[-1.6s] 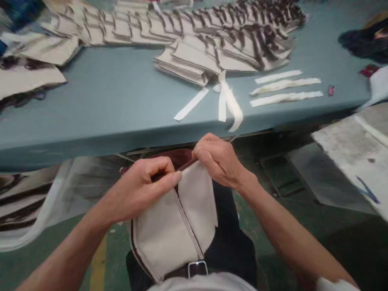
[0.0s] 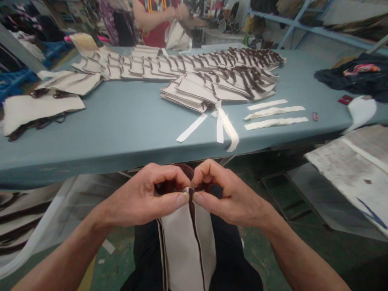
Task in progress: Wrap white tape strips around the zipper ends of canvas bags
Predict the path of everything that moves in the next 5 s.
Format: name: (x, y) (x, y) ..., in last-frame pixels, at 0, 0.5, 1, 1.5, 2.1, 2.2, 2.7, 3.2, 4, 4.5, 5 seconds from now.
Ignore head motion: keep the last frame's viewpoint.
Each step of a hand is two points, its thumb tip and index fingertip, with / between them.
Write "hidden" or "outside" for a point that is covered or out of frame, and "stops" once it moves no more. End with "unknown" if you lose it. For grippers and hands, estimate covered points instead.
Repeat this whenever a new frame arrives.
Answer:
beige canvas bag with brown zipper: (187, 236) (190, 235) (189, 237) (182, 238) (181, 237) (183, 240) (185, 240) (188, 237) (186, 235) (194, 212) (200, 221)
left hand: (191, 194)/(184, 201) (193, 195)/(179, 201) (182, 196)/(176, 202) (172, 193)/(180, 196) (174, 193)/(171, 202) (178, 198)/(170, 205) (182, 203)/(173, 208) (179, 195)/(177, 206) (177, 194)/(173, 201) (175, 175)/(170, 183) (186, 189)/(179, 197)
right hand: (190, 198)/(195, 189) (191, 197)/(194, 187) (185, 201)/(188, 198) (182, 194)/(186, 199) (180, 194)/(198, 200) (177, 199)/(197, 203) (186, 199)/(187, 194) (192, 187)/(190, 196) (188, 184)/(186, 188) (179, 182)/(187, 179) (189, 193)/(191, 198)

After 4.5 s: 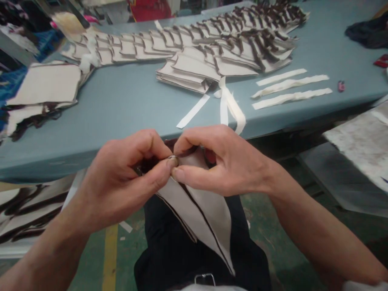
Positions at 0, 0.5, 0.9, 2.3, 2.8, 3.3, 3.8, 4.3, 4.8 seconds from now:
beige canvas bag with brown zipper: (191, 202) (200, 209) (193, 206) (183, 168) (181, 172) (179, 177) (176, 183) (204, 200) (204, 202)
white tape strip: (193, 112) (193, 112) (193, 112) (193, 112) (190, 116) (192, 116) (201, 150) (220, 175) (216, 183)
left hand: (169, 164)/(164, 172) (183, 177)/(177, 186) (176, 181)/(173, 188) unknown
right hand: (173, 170)/(183, 167) (187, 181)/(190, 186) (187, 184)/(197, 184) (177, 163)/(179, 170) (191, 108)/(201, 109) (196, 109)/(198, 114) (200, 146)/(205, 151) (223, 177)/(224, 179) (217, 184)/(225, 184)

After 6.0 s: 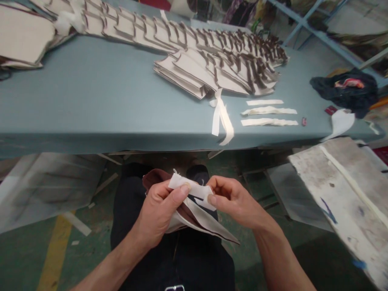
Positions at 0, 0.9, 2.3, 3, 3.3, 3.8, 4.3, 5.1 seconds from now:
beige canvas bag with brown zipper: (185, 214) (183, 215) (175, 217) (179, 217) (178, 218) (178, 215) (177, 214) (176, 211)
white tape strip: (194, 190) (188, 189) (183, 196) (186, 194) (186, 194) (185, 194) (189, 191) (186, 189)
left hand: (195, 187)/(198, 192) (193, 195)/(191, 206) (182, 190)/(172, 202) (177, 186)/(173, 204) (184, 190)/(172, 207) (182, 193)/(167, 201) (185, 188)/(172, 195) (180, 182)/(172, 196)
right hand: (201, 199)/(210, 201) (198, 182)/(197, 187) (177, 183)/(176, 183) (182, 184)/(180, 182) (182, 185)/(180, 183) (184, 186)/(183, 189) (180, 196)/(181, 189) (187, 189)/(183, 192)

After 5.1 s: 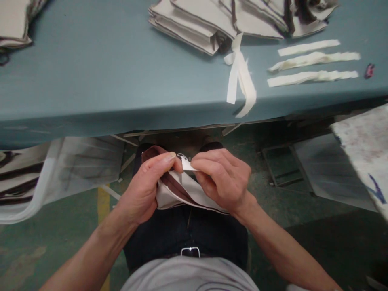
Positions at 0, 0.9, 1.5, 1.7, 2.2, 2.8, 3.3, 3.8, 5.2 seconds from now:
beige canvas bag with brown zipper: (182, 190) (177, 202) (177, 194) (172, 184) (175, 182) (172, 177) (173, 177) (174, 178) (173, 174)
white tape strip: (190, 166) (189, 183) (206, 170) (224, 182) (192, 166) (183, 165) (186, 164) (187, 164) (185, 166)
left hand: (184, 158)/(177, 174) (181, 199)/(177, 182) (166, 196)/(161, 210) (170, 178)/(178, 190) (176, 164)/(180, 184) (174, 161)/(173, 183) (173, 162)/(171, 184) (175, 165)/(174, 183) (175, 171)/(184, 174)
right hand: (194, 166)/(189, 170) (188, 181)/(186, 183) (202, 168)/(204, 175) (212, 173)/(217, 186) (188, 163)/(192, 170) (183, 158)/(187, 171) (181, 161)/(184, 170) (182, 158)/(186, 168) (177, 163)/(185, 168)

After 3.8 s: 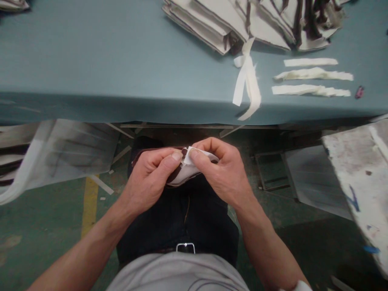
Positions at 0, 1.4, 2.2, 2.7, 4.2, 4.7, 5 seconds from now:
beige canvas bag with brown zipper: (180, 170) (180, 166) (175, 165) (175, 167) (192, 189) (193, 190) (186, 188)
white tape strip: (195, 157) (193, 159) (191, 162) (191, 165) (190, 195) (192, 195) (188, 196)
left hand: (183, 156)/(179, 175) (182, 163)/(190, 167) (183, 162)/(190, 166) (182, 156)/(189, 161) (179, 168)/(195, 175) (175, 167)/(189, 164) (180, 150)/(174, 174)
right hand: (191, 151)/(193, 161) (186, 155)/(193, 161) (190, 154)/(191, 155) (191, 142)/(187, 151) (193, 165)/(199, 175) (197, 169)/(199, 176) (199, 171)/(188, 175)

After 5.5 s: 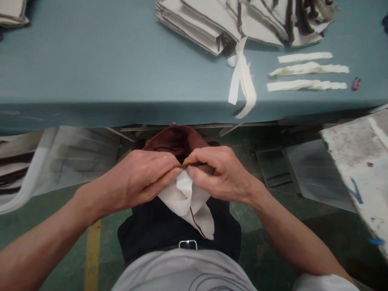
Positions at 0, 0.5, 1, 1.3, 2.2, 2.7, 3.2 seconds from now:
beige canvas bag with brown zipper: (185, 186) (192, 199) (198, 201) (198, 207) (177, 202) (180, 198) hidden
white tape strip: (183, 192) (199, 215) (196, 212) (186, 216) (177, 218) (160, 198) hidden
left hand: (178, 173)/(167, 185) (188, 171)/(161, 193) (183, 165)/(172, 190) (199, 172)/(165, 193) (178, 186)/(144, 201) (154, 165)/(132, 188) unknown
right hand: (191, 168)/(185, 173) (183, 167)/(197, 181) (199, 163)/(201, 182) (197, 169)/(198, 184) (165, 154)/(182, 173) (152, 141)/(160, 155) (187, 143)/(187, 154)

